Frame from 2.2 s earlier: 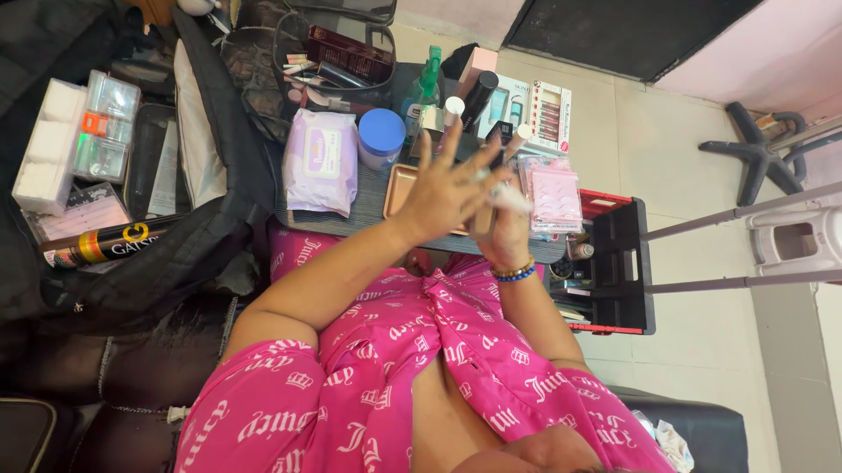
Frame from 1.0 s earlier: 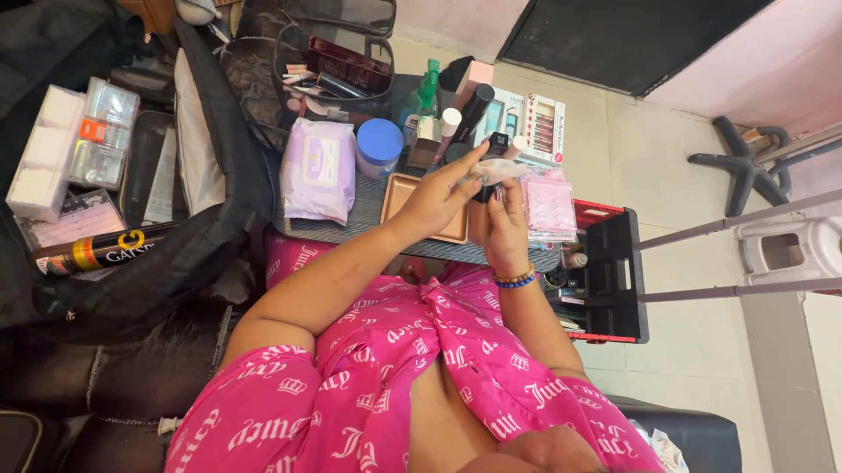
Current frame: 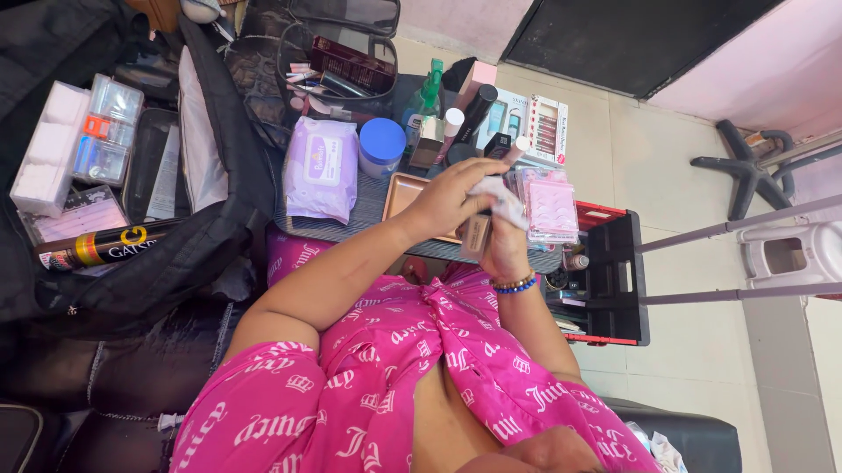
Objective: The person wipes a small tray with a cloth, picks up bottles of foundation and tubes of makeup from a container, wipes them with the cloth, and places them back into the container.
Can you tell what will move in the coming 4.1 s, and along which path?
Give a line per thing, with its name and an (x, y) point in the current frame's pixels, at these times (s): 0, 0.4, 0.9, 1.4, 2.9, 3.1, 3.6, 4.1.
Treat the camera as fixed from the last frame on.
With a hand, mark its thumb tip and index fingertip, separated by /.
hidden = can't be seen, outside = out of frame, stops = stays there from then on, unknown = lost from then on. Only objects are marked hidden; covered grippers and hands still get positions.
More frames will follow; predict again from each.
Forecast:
beige foundation bottle: (475, 234) (468, 233) (456, 231) (464, 239) (475, 253) (486, 247) (488, 254) (466, 241)
black square bottle cap: (480, 191) (472, 200) (466, 205) (461, 209) (433, 155) (435, 166) (438, 173) (461, 190)
white wet wipe: (501, 200) (495, 182) (495, 190) (476, 190) (387, 194) stops
left hand: (494, 202)/(504, 168) (482, 173)/(485, 162) (483, 180)/(496, 155) (473, 188)/(477, 164) (422, 140)/(427, 124) (431, 153)/(436, 138) (442, 162)/(445, 151) (472, 191)/(464, 174)
right hand: (496, 200)/(485, 181) (489, 202)/(481, 179) (474, 207)/(474, 177) (478, 212)/(472, 190) (493, 238)/(460, 206) (509, 221)/(476, 213) (508, 224)/(484, 209) (466, 238)/(457, 218)

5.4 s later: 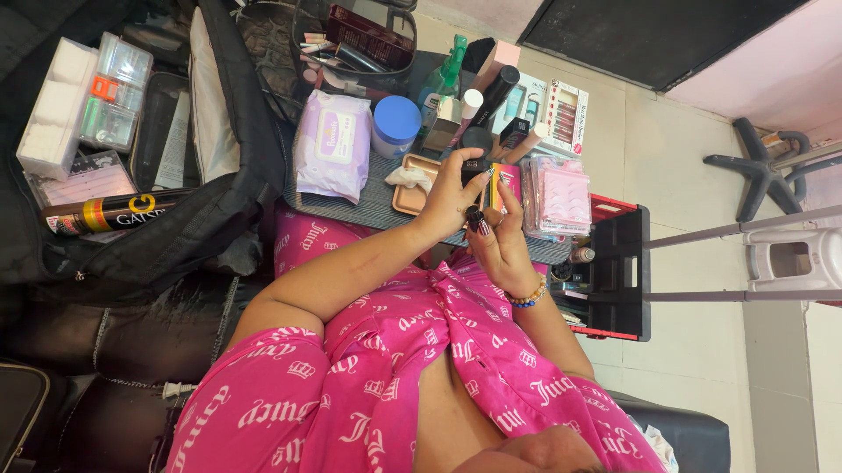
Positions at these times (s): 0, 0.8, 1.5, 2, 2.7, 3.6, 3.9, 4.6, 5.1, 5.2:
beige foundation bottle: (478, 229) (480, 228) (501, 240) (514, 235) (503, 241) (488, 241) stops
black square bottle cap: (475, 171) (477, 164) (467, 162) (430, 164) (379, 166) stops
white wet wipe: (408, 177) (408, 177) (408, 177) (408, 177) (408, 177) (490, 190) (491, 197) (484, 183) (500, 204) (498, 198)
left hand: (485, 176)/(476, 152) (488, 178)/(482, 147) (474, 172)/(468, 140) (384, 175)/(392, 159) (489, 194)/(497, 180) (494, 193)/(504, 177) (495, 194)/(494, 184) (480, 160)/(488, 169) (494, 193)/(496, 184) (491, 186)/(494, 180)
right hand: (480, 228)/(503, 182) (475, 233)/(495, 191) (507, 226)/(518, 182) (539, 211)/(516, 195) (534, 210)/(504, 192) (499, 215)/(493, 200) (492, 220)/(494, 206) (504, 230)/(496, 213) (494, 230)/(493, 207) (486, 231)/(494, 210)

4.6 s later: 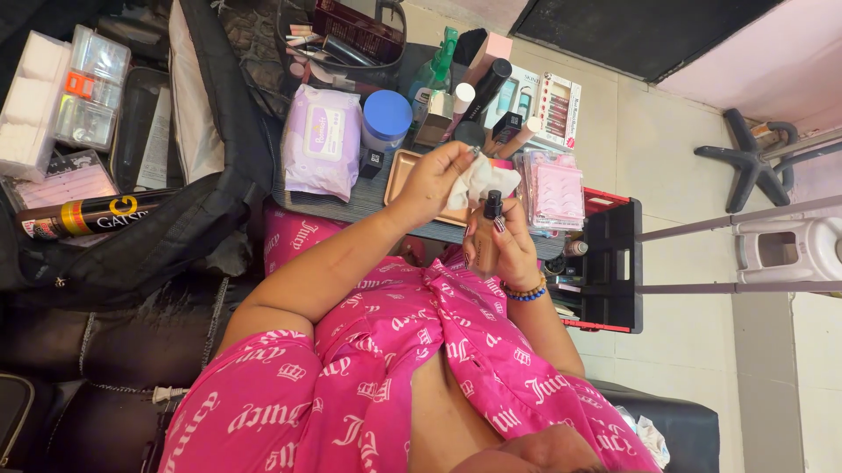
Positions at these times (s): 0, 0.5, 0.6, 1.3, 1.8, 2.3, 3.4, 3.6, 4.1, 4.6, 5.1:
beige foundation bottle: (485, 242) (482, 245) (481, 240) (496, 225) (493, 235) (496, 234) (489, 236) (484, 231) (483, 195) (497, 182) (511, 186)
white wet wipe: (480, 180) (496, 202) (494, 196) (507, 184) (491, 207) (480, 174) (468, 224) (462, 218) (477, 183) (483, 193) (472, 177)
left hand: (474, 157)/(482, 165) (489, 190)/(490, 181) (486, 182)/(488, 176) (499, 205)/(504, 177) (486, 214)/(508, 164) (457, 177)/(474, 173) (492, 212)/(506, 184) (481, 209)/(501, 175) (481, 200)/(487, 149) (483, 199)/(484, 143) (460, 173)/(470, 130)
right hand: (499, 227)/(490, 210) (489, 227)/(488, 204) (481, 228)/(489, 207) (480, 219)/(507, 205) (492, 237)/(498, 193) (505, 232)/(514, 208) (544, 209)/(483, 188) (529, 216)/(465, 207) (486, 209)/(498, 175) (501, 192)/(527, 156) (515, 188)/(522, 156)

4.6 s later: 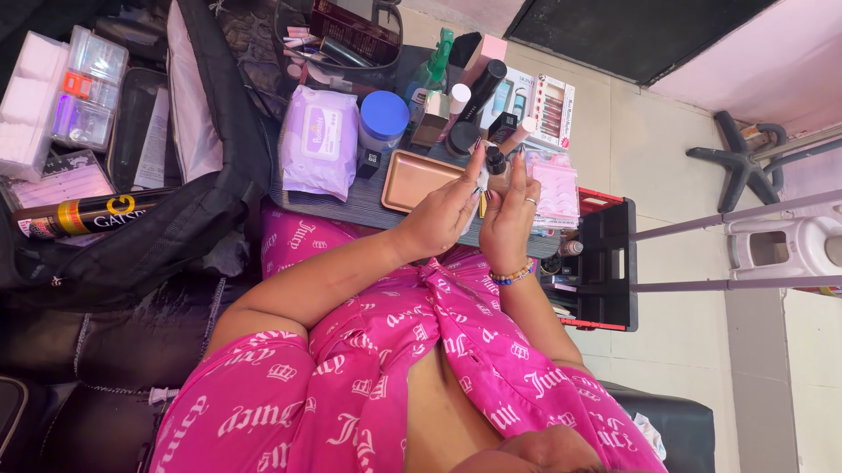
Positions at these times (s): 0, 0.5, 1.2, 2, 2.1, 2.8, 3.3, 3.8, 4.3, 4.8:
beige foundation bottle: (492, 181) (507, 185) (507, 203) (501, 204) (496, 208) (455, 255) (454, 259) (460, 248) stops
white wet wipe: (479, 192) (467, 176) (474, 170) (412, 151) stops
left hand: (479, 198)/(479, 143) (456, 172)/(465, 130) (472, 171)/(481, 147) (446, 152)/(454, 138) (454, 159)/(463, 145) (458, 162)/(472, 143) (460, 166)/(476, 146) (463, 172)/(480, 149) stops
right hand: (496, 191)/(522, 156) (511, 187)/(517, 155) (531, 200)/(503, 178) (503, 208)/(499, 177) (496, 213)/(494, 178) (446, 265)/(445, 206) (444, 269)/(441, 209) (448, 260)/(451, 200) (445, 268)/(441, 208) (444, 265)/(445, 200)

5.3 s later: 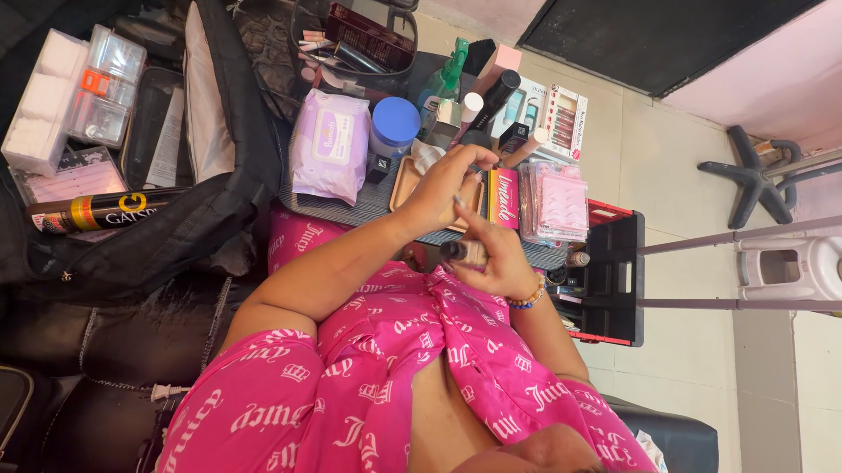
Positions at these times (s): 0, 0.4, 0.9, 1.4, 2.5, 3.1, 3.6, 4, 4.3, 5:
beige foundation bottle: (468, 252) (467, 254) (468, 257) (453, 266) (457, 255) (455, 252) (459, 244) (453, 250) (504, 265) (510, 238)
left hand: (475, 179)/(490, 160) (475, 178)/(490, 159) (479, 180)/(491, 161) (475, 181)/(490, 162) (471, 177)/(486, 159) (466, 177)/(481, 158) (467, 177)/(480, 158) (466, 177)/(477, 159) (488, 181)/(508, 160) (589, 302)/(636, 304)
right hand: (452, 267)/(455, 207) (453, 268)/(457, 207) (453, 270)/(455, 212) (445, 274)/(445, 214) (445, 269)/(445, 206) (444, 267)/(443, 204) (444, 264)/(448, 200) (440, 264)/(444, 201) (505, 269)/(489, 233) (572, 265)/(545, 200)

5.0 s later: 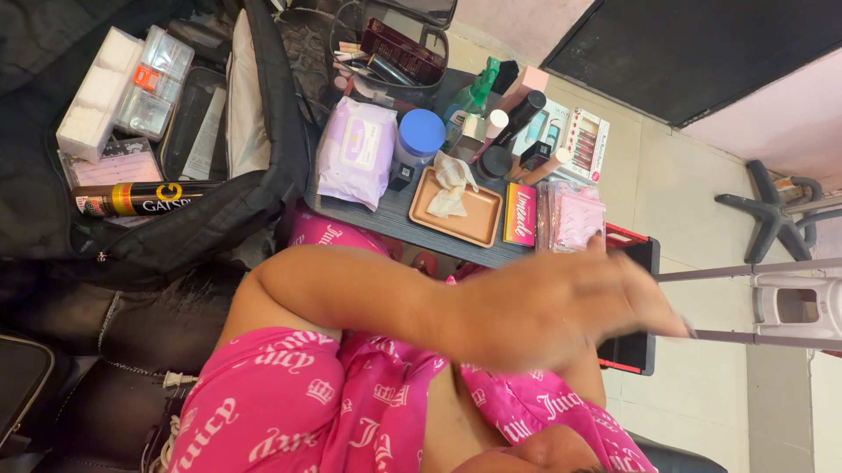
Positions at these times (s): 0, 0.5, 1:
beige foundation bottle: (525, 252) (531, 235) (498, 238)
black square bottle cap: (401, 176) (440, 178) (483, 180)
left hand: (604, 319)/(652, 324) (413, 180)/(415, 173) (481, 193)/(491, 160)
right hand: (586, 283)/(562, 216) (536, 248)/(506, 198) (495, 244)/(491, 205)

